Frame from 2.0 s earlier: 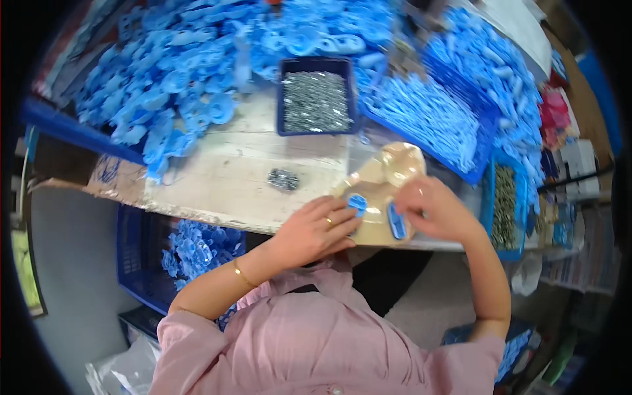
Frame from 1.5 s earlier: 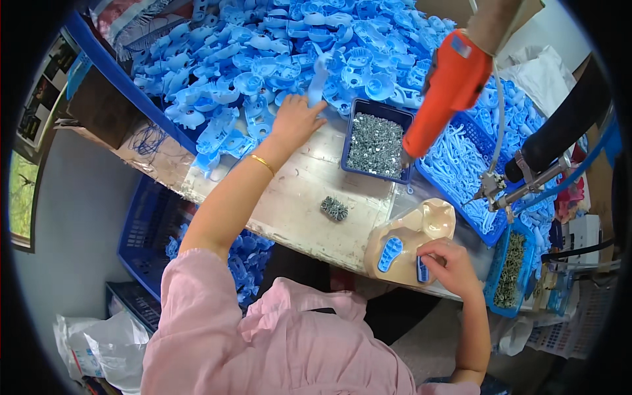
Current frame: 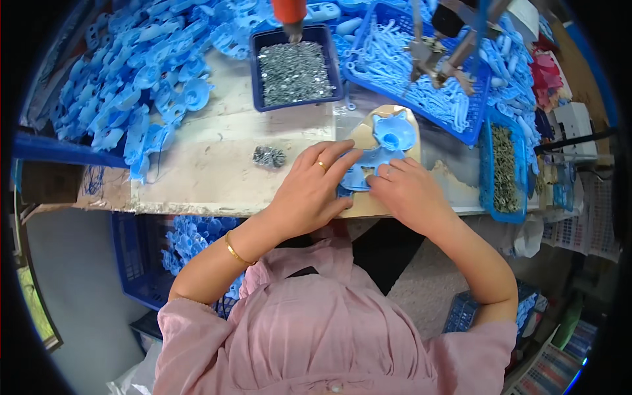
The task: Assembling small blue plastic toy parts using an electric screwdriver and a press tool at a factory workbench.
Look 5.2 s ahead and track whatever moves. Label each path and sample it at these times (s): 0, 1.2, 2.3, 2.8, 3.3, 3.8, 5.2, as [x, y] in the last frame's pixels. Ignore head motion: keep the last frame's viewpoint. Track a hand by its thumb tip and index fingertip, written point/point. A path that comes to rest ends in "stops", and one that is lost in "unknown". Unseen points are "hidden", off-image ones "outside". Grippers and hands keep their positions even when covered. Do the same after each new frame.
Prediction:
thin blue plastic link rod: hidden [401, 153] [413, 180] [406, 192] [375, 170] [369, 170] hidden
small metal spring: hidden hidden [447, 169] [416, 196] [399, 171] hidden [386, 165]
orange electric screwdriver: [289, 12] [289, 12] [289, 12] [289, 12] [289, 12] [289, 12] outside
left hand: [347, 202]/[360, 151] [391, 177]/[393, 135] [408, 186]/[402, 180] [400, 192]/[393, 183] [371, 187]/[374, 153] [352, 175]/[353, 157] [307, 89]/[301, 81]
right hand: [376, 193]/[372, 183] [406, 154]/[404, 125] [456, 170]/[454, 164] [421, 190]/[413, 188] [400, 175]/[397, 160] [390, 170]/[392, 158] [288, 25]/[294, 5]

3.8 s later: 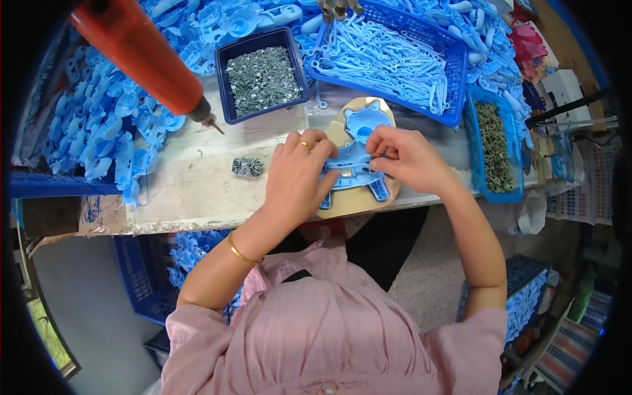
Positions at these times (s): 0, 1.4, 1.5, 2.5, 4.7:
orange electric screwdriver: [138, 54] outside outside [363, 19] [168, 33]
black pneumatic press tool: [339, 8] hidden hidden hidden outside
left hand: [333, 173]/[332, 155] [281, 92]/[275, 86] [283, 92]/[276, 86] [325, 161]/[316, 152] [344, 204]/[340, 184]
right hand: [373, 163]/[374, 151] [233, 36]/[241, 15] [242, 37]/[248, 19] [277, 87]/[279, 55] unknown

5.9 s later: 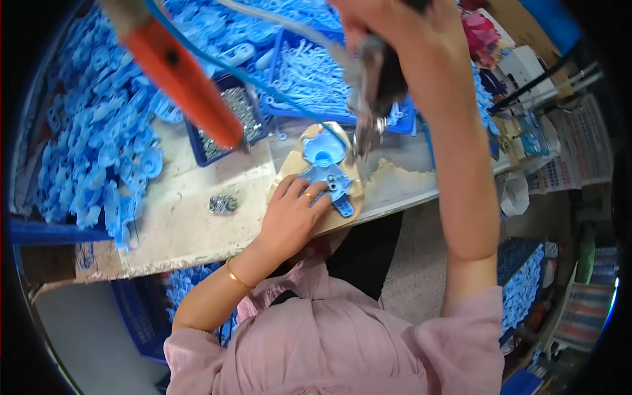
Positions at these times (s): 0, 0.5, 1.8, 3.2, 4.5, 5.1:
blue cat-shaped body shell: [325, 174] [206, 312] hidden hidden hidden hidden
black pneumatic press tool: [383, 64] [240, 53] stops
small blue toy leg: hidden hidden [304, 206] [291, 218] stops
blue cat-shaped body shell: hidden hidden hidden [122, 229] [291, 198] [329, 195]
left hand: [325, 210]/[325, 198] [190, 330]/[183, 325] [307, 235]/[317, 209] [147, 210]/[132, 196] [246, 185]/[241, 154] [291, 196]/[271, 169]
right hand: outside [415, 87]/[416, 74] [425, 15]/[430, 9] [343, 171]/[339, 168] [289, 207]/[268, 214] [350, 217]/[332, 211]

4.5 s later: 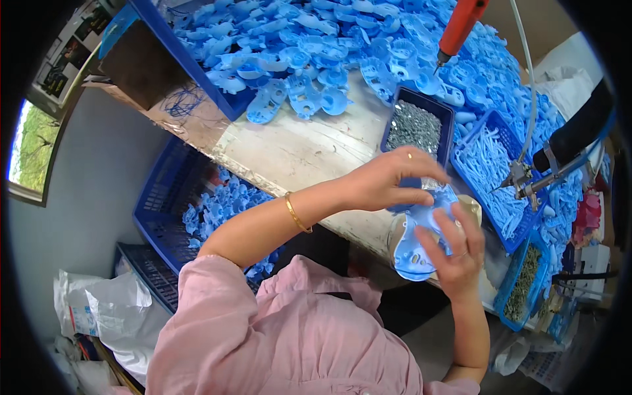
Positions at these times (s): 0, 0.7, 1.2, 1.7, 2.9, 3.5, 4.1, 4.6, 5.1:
blue cat-shaped body shell: [425, 232] [450, 252] [459, 241] [456, 253] [450, 231] [456, 232] stops
thin blue plastic link rod: hidden hidden hidden hidden hidden hidden [511, 214] [466, 234] [461, 233]
left hand: [425, 201]/[439, 178] [435, 233]/[426, 200] [440, 230]/[437, 185] [441, 236]/[442, 190] [403, 252]/[431, 211] [410, 254]/[436, 217] [433, 253]/[454, 225] [474, 221]/[473, 214] [466, 239]/[462, 238]
right hand: [427, 239]/[418, 232] [445, 277]/[447, 264] [429, 294]/[438, 289] [453, 360]/[463, 351] [431, 263]/[426, 241] [493, 208]/[493, 202] [512, 206]/[515, 205] [470, 242]/[469, 243] [529, 262]/[532, 264]

